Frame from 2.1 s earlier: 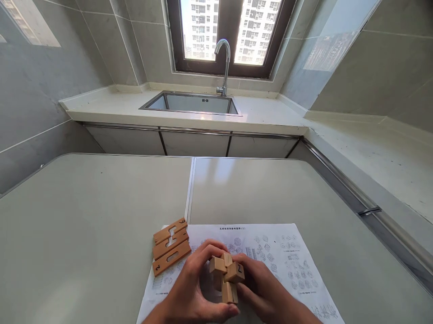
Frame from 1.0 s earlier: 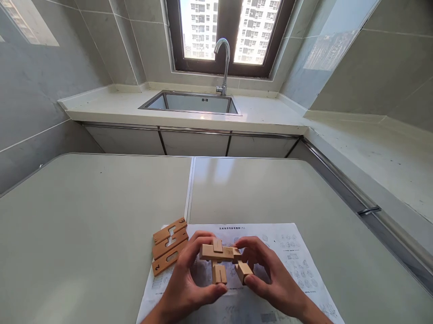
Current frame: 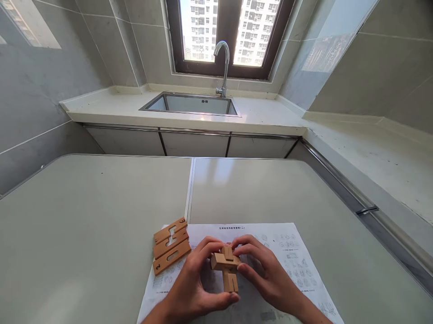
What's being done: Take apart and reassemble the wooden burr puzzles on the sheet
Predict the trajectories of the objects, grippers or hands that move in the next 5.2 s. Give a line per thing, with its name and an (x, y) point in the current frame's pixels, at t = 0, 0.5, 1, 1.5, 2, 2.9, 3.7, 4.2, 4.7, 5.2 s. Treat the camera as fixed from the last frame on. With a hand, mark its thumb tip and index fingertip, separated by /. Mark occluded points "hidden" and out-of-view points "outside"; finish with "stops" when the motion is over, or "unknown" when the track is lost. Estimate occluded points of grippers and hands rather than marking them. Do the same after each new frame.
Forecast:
notched wooden burr block: (225, 263) (240, 232) (236, 237) (229, 259) (222, 263) (208, 272) (207, 279) stops
notched wooden burr block: (229, 277) (223, 263) (222, 267) (219, 273) (218, 280) hidden (177, 284) stops
notched wooden burr block: (235, 277) (231, 259) (232, 257) (227, 274) hidden hidden (192, 279) stops
left hand: (239, 300)/(231, 253) (231, 281)/(226, 245) (221, 279)/(223, 253) (225, 278)/(230, 247) (224, 280)/(232, 267) (188, 303)/(209, 298) (179, 237)/(185, 234) (186, 247)/(191, 237) (172, 233)/(174, 230) (171, 230)/(169, 238)
right hand: (240, 265)/(234, 262) (254, 234)/(248, 242) (246, 243)/(246, 245) (239, 271)/(244, 274) (235, 284)/(230, 282) (231, 282)/(228, 285) stops

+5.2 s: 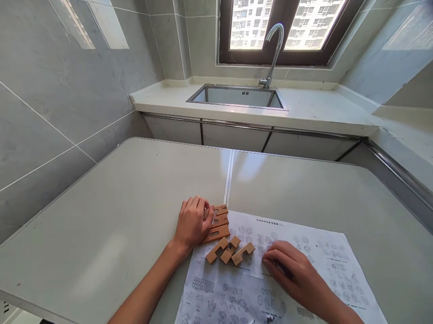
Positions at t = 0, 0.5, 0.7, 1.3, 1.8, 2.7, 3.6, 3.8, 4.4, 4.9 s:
flat wooden slat with notched slot: (218, 209) (217, 211) (215, 211) (217, 210) (230, 215) (259, 234) (256, 234) stops
flat wooden slat with notched slot: (219, 220) (219, 220) (219, 220) (219, 220) (220, 219) (222, 219) (218, 215) (219, 214) (220, 210) (220, 210)
flat wooden slat with closed slot: (215, 233) (215, 233) (215, 233) (215, 233) (215, 233) (215, 233) (215, 233) (215, 233) (218, 229) (218, 222)
left hand: (212, 206)/(210, 212) (214, 207)/(209, 216) (215, 208)/(209, 216) (215, 208)/(210, 218) (226, 217)/(228, 221) (222, 221)/(217, 229) (215, 212)/(204, 222) (214, 211)/(205, 218) (224, 233)/(214, 231) (221, 223)/(212, 229)
right hand: (268, 262)/(264, 265) (268, 262)/(264, 265) (268, 261)/(265, 265) (269, 261)/(265, 265) (270, 259)/(266, 261) (270, 236)/(263, 239) (267, 236)/(261, 241) stops

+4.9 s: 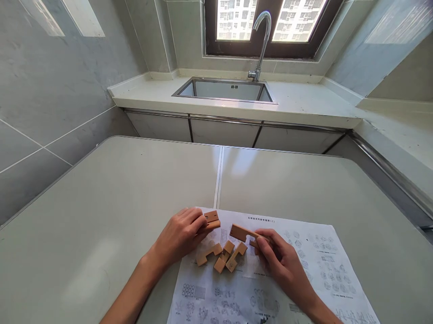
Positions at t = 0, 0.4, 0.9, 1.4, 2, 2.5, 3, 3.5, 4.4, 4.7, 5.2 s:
flat wooden slat with notched slot: (246, 236) (242, 240) (240, 239) (240, 240) (240, 243) (239, 245) (240, 246) (240, 246) (245, 244) (244, 246) (242, 248)
flat wooden slat with closed slot: (207, 227) (205, 217) (222, 226) (225, 227) (225, 231) (227, 233) (227, 235) (227, 237) (244, 245) (244, 243) (240, 243)
left hand: (211, 227)/(202, 233) (207, 219)/(208, 214) (221, 238)/(234, 216) (221, 244)/(231, 212) (222, 245)/(234, 216) (224, 250)/(233, 216) (224, 251)/(236, 218) (224, 253)/(237, 219) (237, 252)/(240, 226) (236, 249)/(243, 227) (237, 248)/(242, 232)
right hand: (259, 239)/(252, 239) (255, 248)/(250, 241) (251, 248)/(256, 249) (251, 251)/(255, 253) (247, 256)/(251, 256) (246, 261)/(250, 260) (246, 260)/(250, 259) (247, 261)/(248, 259) (249, 257)/(255, 250) (248, 260)/(254, 253) (247, 263)/(253, 256)

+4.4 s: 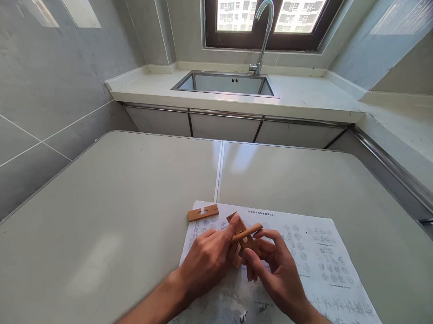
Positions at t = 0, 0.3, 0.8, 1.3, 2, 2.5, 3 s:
flat wooden slat with notched slot: (203, 213) (203, 213) (203, 213) (203, 213) (204, 212) (208, 209) (241, 256)
flat wooden slat with closed slot: (244, 234) (244, 233) (241, 234) (241, 232) (241, 229) stops
left hand: (237, 244)/(239, 218) (236, 241)/(242, 219) (236, 240)/(241, 225) (218, 226)/(218, 205) (210, 212)/(205, 211) (208, 211)/(206, 214) (241, 259)/(239, 254)
right hand: (248, 249)/(254, 242) (247, 252)/(254, 245) (247, 254)/(252, 247) (251, 249)/(255, 242) (252, 244)/(255, 239) (255, 242)/(254, 238) (251, 251)/(240, 255)

